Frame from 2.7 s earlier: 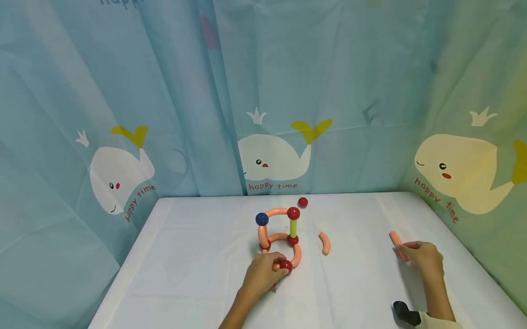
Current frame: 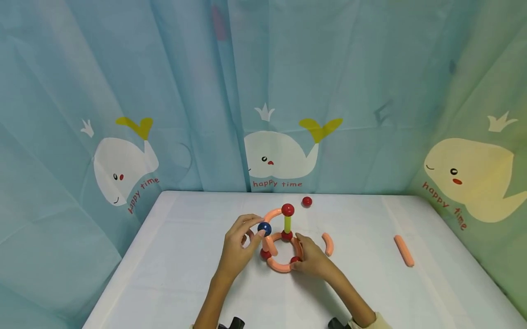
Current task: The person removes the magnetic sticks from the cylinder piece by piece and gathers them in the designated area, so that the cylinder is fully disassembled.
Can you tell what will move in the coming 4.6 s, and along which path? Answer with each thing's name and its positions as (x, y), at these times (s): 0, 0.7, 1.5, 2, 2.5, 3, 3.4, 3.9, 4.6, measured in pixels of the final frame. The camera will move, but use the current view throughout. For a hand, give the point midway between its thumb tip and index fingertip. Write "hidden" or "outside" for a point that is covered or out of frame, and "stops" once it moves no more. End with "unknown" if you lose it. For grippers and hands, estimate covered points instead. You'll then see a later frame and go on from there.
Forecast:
curved peach magnetic stick: (271, 246) (286, 251) (294, 250) (294, 249) (298, 248) (301, 249) (303, 248) (318, 239) (340, 242)
curved peach magnetic stick: (273, 214) (268, 221) stops
red magnetic ball: (287, 210) (277, 211) stops
blue magnetic ball: (264, 229) (275, 242) (281, 245) stops
straight peach magnetic stick: (265, 244) (274, 256) (280, 259) stops
left hand: (274, 226) (285, 243) (295, 245) stops
right hand: (303, 251) (304, 244) (306, 233) (295, 251) (299, 250) (300, 250) (303, 248) (319, 234) (345, 233)

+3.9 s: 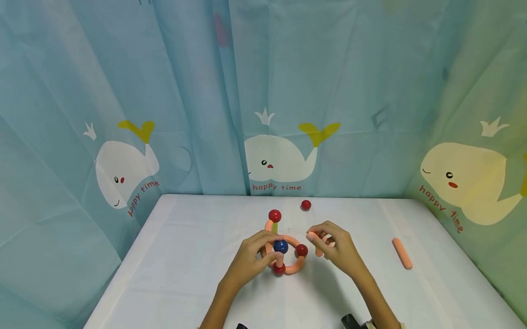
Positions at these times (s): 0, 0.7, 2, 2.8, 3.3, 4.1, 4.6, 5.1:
curved peach magnetic stick: (317, 240) (339, 245) stops
curved peach magnetic stick: (268, 227) (268, 227) (268, 227) (268, 227) (268, 227) (267, 228) (275, 244) (276, 245)
red magnetic ball: (274, 216) (274, 216) (274, 216) (274, 216) (274, 216) (273, 217) (268, 223) (268, 224)
blue magnetic ball: (281, 247) (281, 247) (281, 247) (281, 247) (281, 247) (283, 247) (294, 248) (294, 247)
straight peach magnetic stick: (279, 260) (279, 260) (279, 260) (279, 260) (279, 260) (281, 261) (290, 262) (290, 260)
right hand: (318, 236) (344, 236) (349, 245) (348, 240) (318, 243) (310, 248) (307, 241) (308, 229)

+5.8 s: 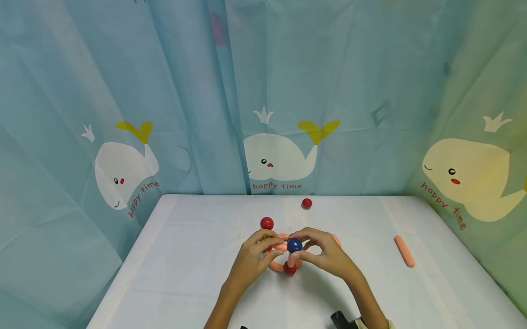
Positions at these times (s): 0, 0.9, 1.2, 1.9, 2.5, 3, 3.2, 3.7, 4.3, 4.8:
curved peach magnetic stick: (275, 245) (275, 246) (274, 247) (267, 240) (267, 241) (266, 240) (264, 240) (259, 236) (250, 234) (234, 246)
left hand: (294, 249) (294, 251) (290, 251) (280, 246) (279, 243) (279, 242) (278, 240) (273, 234) (267, 233) (248, 238)
right hand: (302, 247) (303, 245) (301, 246) (299, 247) (301, 224) (280, 224) stops

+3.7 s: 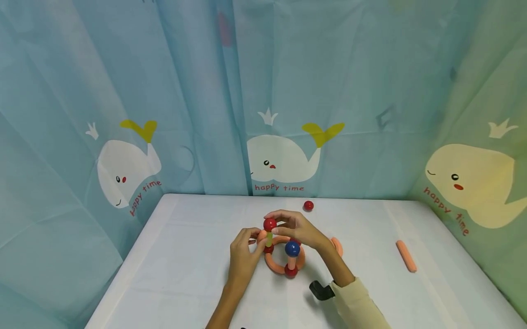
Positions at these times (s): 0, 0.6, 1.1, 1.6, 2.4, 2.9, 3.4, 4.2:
curved peach magnetic stick: (261, 238) (253, 236) (235, 248) (231, 251) stops
red magnetic ball: (270, 224) (271, 222) (270, 222) (270, 222) (269, 224) (269, 224) (270, 223) (319, 200)
left hand: (275, 236) (269, 234) (250, 240) (244, 244) (277, 236) (282, 239) stops
right hand: (280, 225) (280, 223) (280, 223) (279, 223) (279, 224) (279, 225) (279, 224) (328, 200)

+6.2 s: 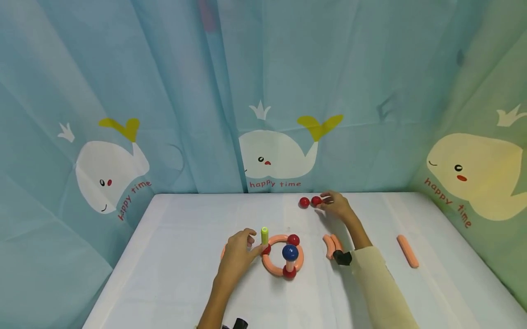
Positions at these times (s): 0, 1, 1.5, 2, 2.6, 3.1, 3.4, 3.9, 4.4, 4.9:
blue magnetic ball: (290, 253) (290, 253) (290, 253) (292, 253) (298, 240) (331, 204) (331, 205) (328, 201) stops
left hand: (271, 242) (304, 260) (304, 264) (305, 265) (306, 267) (304, 270) (304, 270) (303, 272) (301, 274) (299, 276)
right hand: (330, 200) (300, 254) (297, 257) (298, 257) (306, 241) (340, 203) (341, 204) (338, 201) (337, 201) (340, 198)

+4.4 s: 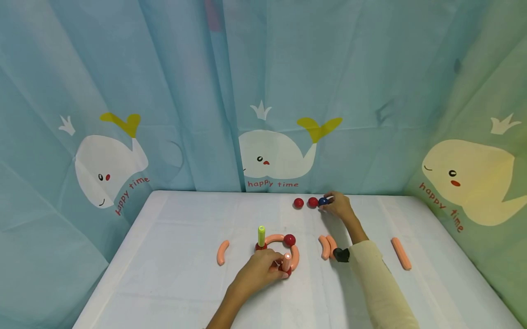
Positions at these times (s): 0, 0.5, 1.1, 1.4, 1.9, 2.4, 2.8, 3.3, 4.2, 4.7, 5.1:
straight peach magnetic stick: (287, 262) (287, 262) (287, 262) (287, 262) (295, 259) (300, 257) (300, 257) (301, 257) (302, 255) (315, 244) (358, 237)
right hand: (333, 202) (337, 199) (303, 248) (294, 265) (304, 259) (304, 264) (303, 264) (302, 263) (306, 260) (321, 246) (368, 237)

